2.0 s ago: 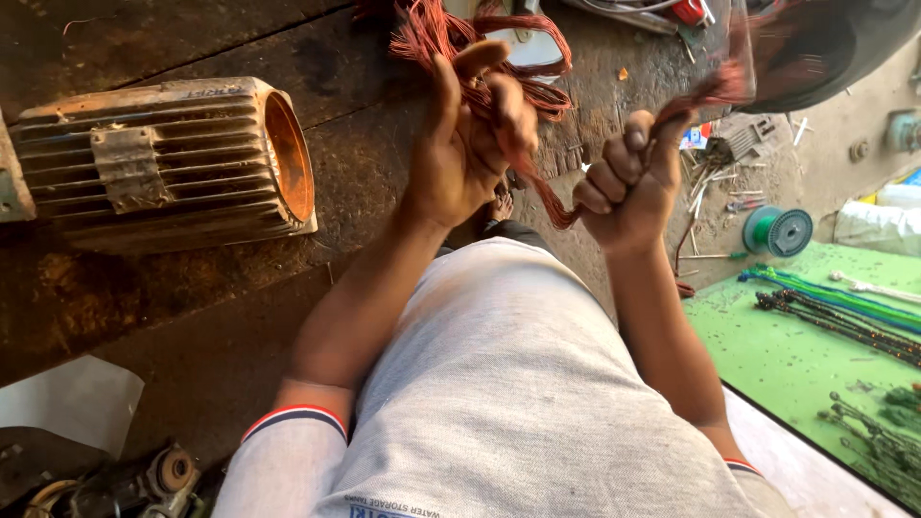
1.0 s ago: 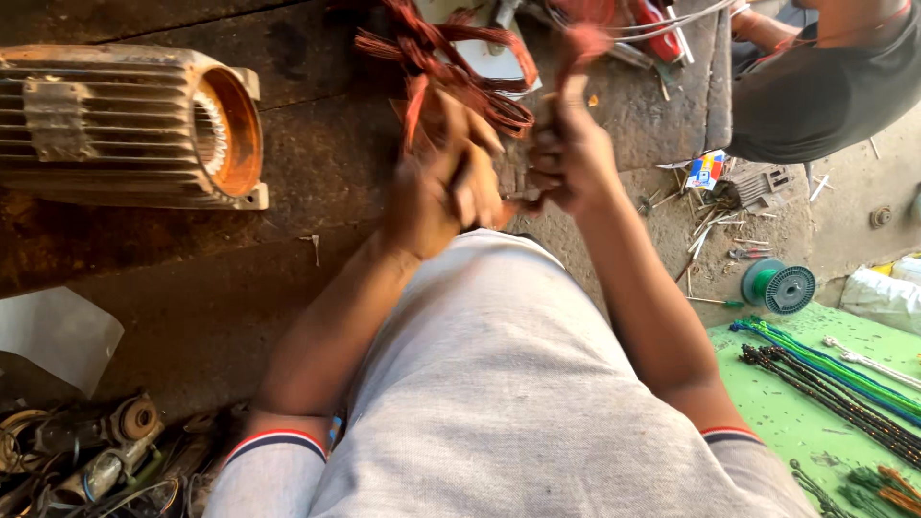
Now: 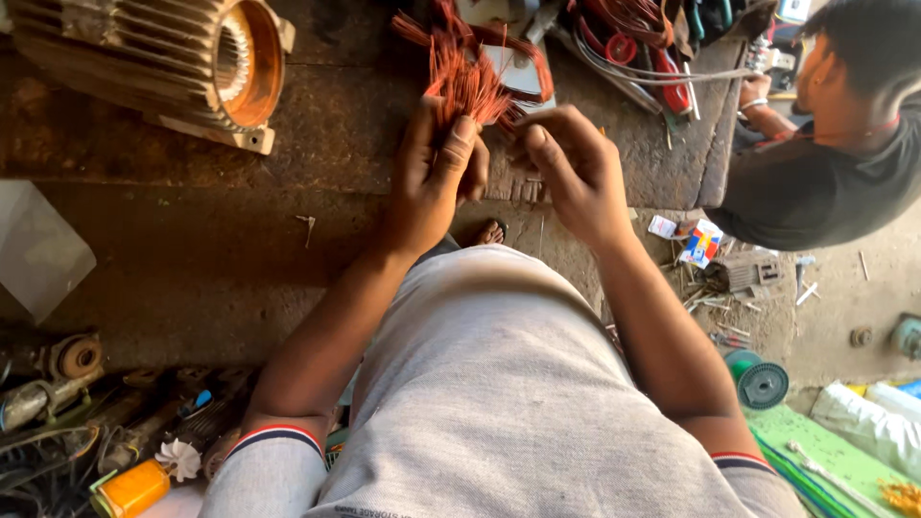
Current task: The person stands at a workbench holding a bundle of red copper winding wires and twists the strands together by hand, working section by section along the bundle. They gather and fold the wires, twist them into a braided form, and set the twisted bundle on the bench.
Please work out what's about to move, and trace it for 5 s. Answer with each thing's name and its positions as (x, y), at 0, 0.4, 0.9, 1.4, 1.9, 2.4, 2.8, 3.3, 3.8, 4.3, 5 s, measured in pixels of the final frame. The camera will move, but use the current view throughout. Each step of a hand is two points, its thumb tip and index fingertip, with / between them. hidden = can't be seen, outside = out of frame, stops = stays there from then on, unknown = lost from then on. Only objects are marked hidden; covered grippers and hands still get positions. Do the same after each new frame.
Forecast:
bundle of cut red copper wires: (468, 98) (447, 116) (423, 139) (425, 165) (424, 172) (422, 179) (421, 183) (419, 185) (421, 189) stops
left hand: (465, 124)/(475, 132) (459, 150)/(459, 160) (436, 178)/(439, 185) (435, 201)/(430, 210) (440, 216)/(438, 222) (431, 222)/(433, 222) (425, 227)/(426, 225) (424, 225)/(423, 231) (424, 231)/(437, 222) (422, 228)/(434, 224) (423, 222)/(432, 225)
right hand: (532, 138)/(521, 129) (483, 136)/(484, 139) (484, 171)/(525, 132) (493, 210)/(514, 208) (481, 227)/(505, 216) (469, 227)/(485, 211) (461, 228)/(480, 200) (462, 224)/(474, 206) (454, 225)/(471, 202) (450, 229)/(465, 195) (448, 236)/(470, 224)

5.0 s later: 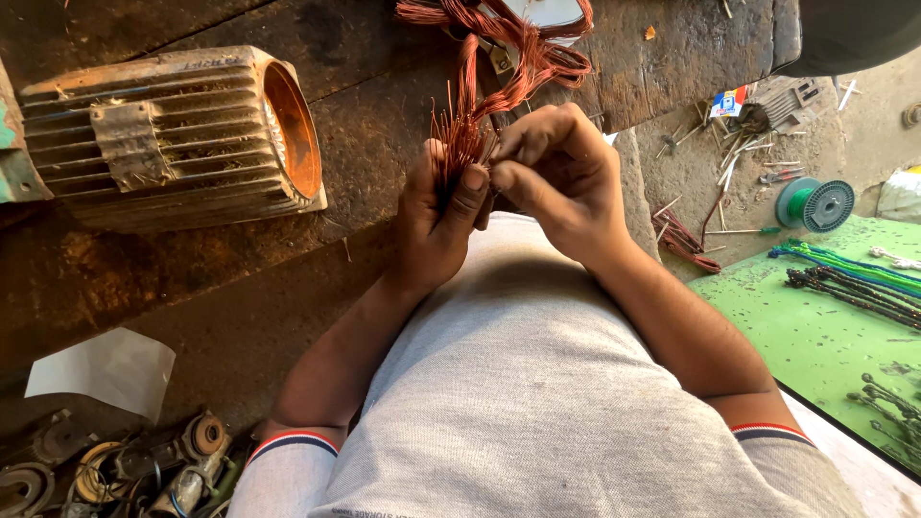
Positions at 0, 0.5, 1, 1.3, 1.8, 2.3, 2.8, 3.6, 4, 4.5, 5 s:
bundle of cut red copper wires: (463, 142) (458, 131) (439, 119) (424, 107) (428, 122) (492, 80) (475, 77) (365, 128) (419, 184) (446, 169) (445, 172)
left hand: (474, 172)/(481, 171) (462, 161)/(474, 169) (458, 164)/(465, 159) (447, 153)/(456, 141) (386, 100)/(398, 49) (415, 63)/(445, 43) (421, 50)/(472, 7) (406, 115)/(415, 103) (307, 147)/(335, 144) (412, 177)/(437, 173) (470, 176)/(484, 186)
right hand: (503, 175)/(523, 154) (504, 182)/(531, 127) (488, 168)/(483, 146) (469, 159)/(457, 126) (432, 187)/(434, 173) (497, 130)/(483, 131) (505, 111)/(473, 124) (448, 177)/(439, 151) (486, 116)/(488, 115) (517, 140)/(516, 145) (490, 169)/(490, 161)

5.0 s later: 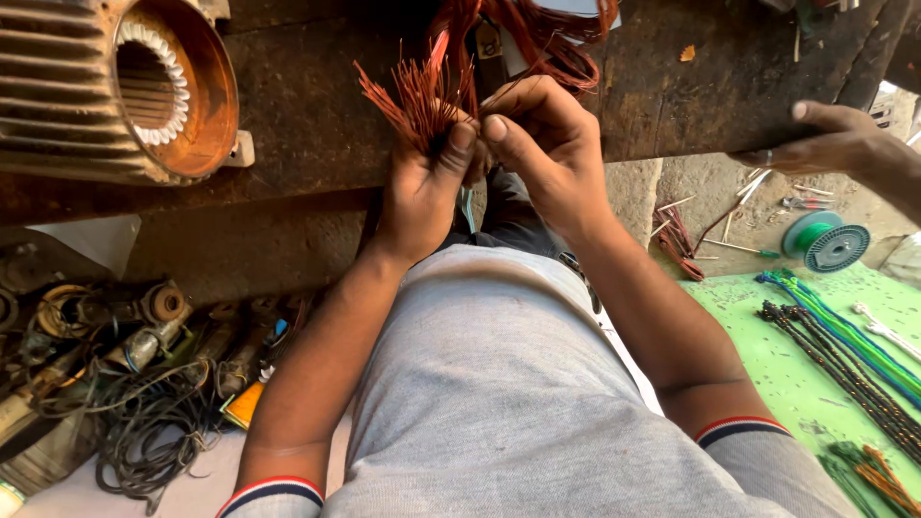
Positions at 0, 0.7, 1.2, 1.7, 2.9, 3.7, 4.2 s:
bundle of cut red copper wires: (439, 115) (432, 197) (428, 279) (436, 179) (428, 53) (403, 38) (396, 50)
left hand: (464, 131)/(480, 143) (282, 99)/(342, 128) (141, 170)/(215, 193) (288, 88)/(342, 125) (431, 73)/(430, 57) (412, 77)/(423, 47) (408, 82)/(412, 58)
right hand: (491, 126)/(495, 114) (432, 199)/(443, 162) (457, 267)/(482, 263) (458, 204)/(441, 143) (502, 93)/(503, 74) (474, 68)/(469, 46) (462, 88)/(461, 86)

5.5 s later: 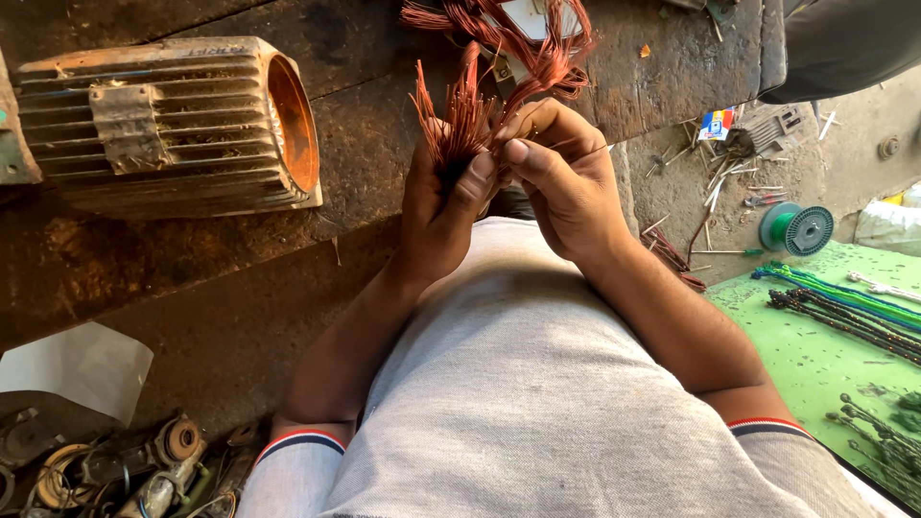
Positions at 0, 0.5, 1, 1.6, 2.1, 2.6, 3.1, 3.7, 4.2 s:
left hand: (475, 162)/(477, 141) (466, 148)/(472, 132) (458, 153)/(471, 136) (458, 153)/(472, 141) (467, 159)/(482, 158) (470, 160)/(482, 162) (464, 155)/(479, 159) (471, 163)/(486, 159) (472, 164)/(494, 152)
right hand: (518, 147)/(514, 138) (511, 156)/(540, 114) (504, 153)/(518, 127) (500, 149)/(525, 142) (506, 153)/(525, 119) (499, 156)/(513, 135) (501, 148)/(531, 137) (512, 153)/(528, 122) (509, 150)/(522, 129)

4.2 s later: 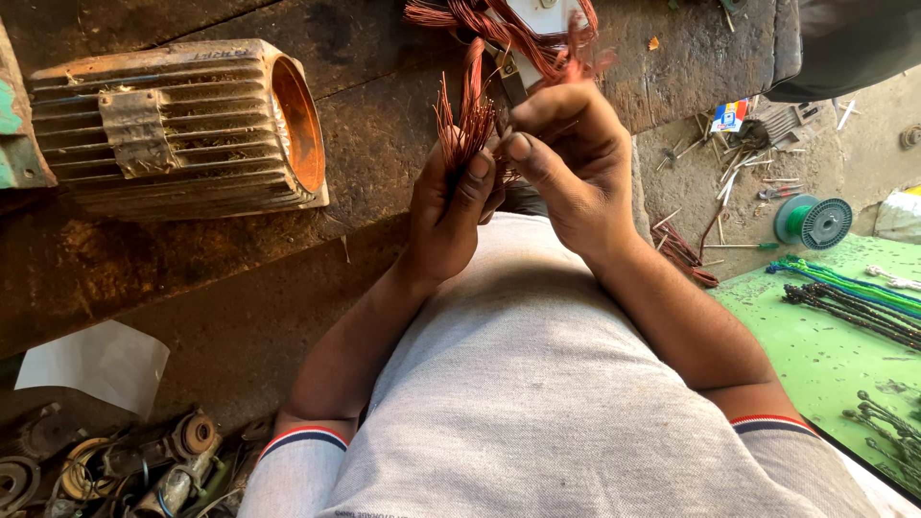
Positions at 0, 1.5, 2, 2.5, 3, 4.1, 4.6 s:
left hand: (479, 160)/(502, 147) (474, 151)/(486, 160) (474, 153)/(489, 157) (469, 152)/(483, 153) (474, 151)/(491, 162) (475, 145)/(480, 145) (476, 148)/(481, 152)
right hand: (517, 145)/(530, 123) (515, 157)/(517, 100) (517, 149)/(533, 116) (512, 150)/(513, 105) (516, 143)/(543, 134) (517, 156)/(517, 104) (514, 149)/(535, 115)

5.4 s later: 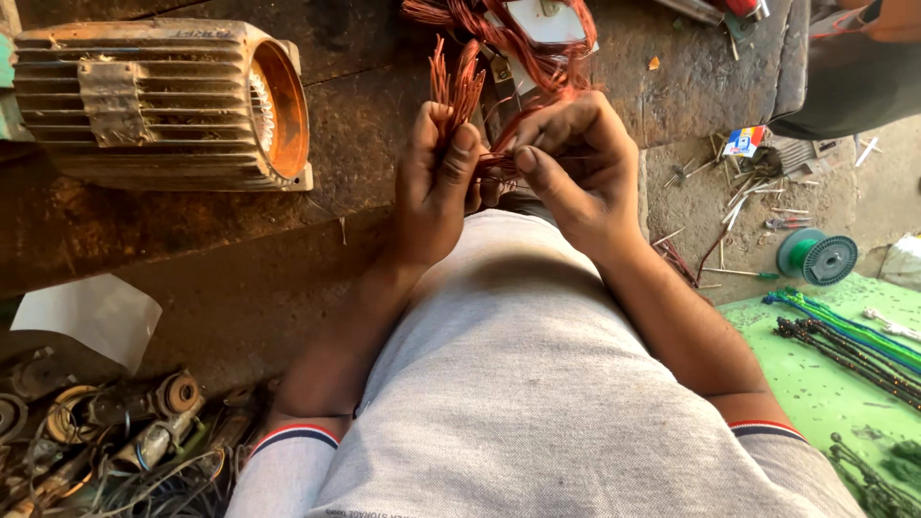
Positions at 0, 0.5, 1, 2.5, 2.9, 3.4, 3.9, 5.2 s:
bundle of cut red copper wires: (492, 155) (506, 144) (500, 146) (512, 164) (512, 163) (496, 147) (485, 141) (469, 125)
left hand: (462, 127)/(472, 145) (481, 137)/(500, 130) (466, 128)/(475, 145) (480, 142)/(499, 163) (486, 144)/(505, 160) (472, 129)/(496, 153) (461, 135)/(492, 128) (452, 154)/(479, 140)
right hand: (525, 156)/(553, 146) (529, 138)/(504, 121) (546, 148)/(552, 139) (537, 148)/(548, 119) (532, 148)/(536, 119) (527, 141)/(547, 129) (510, 154)/(511, 107) (487, 160)/(498, 127)

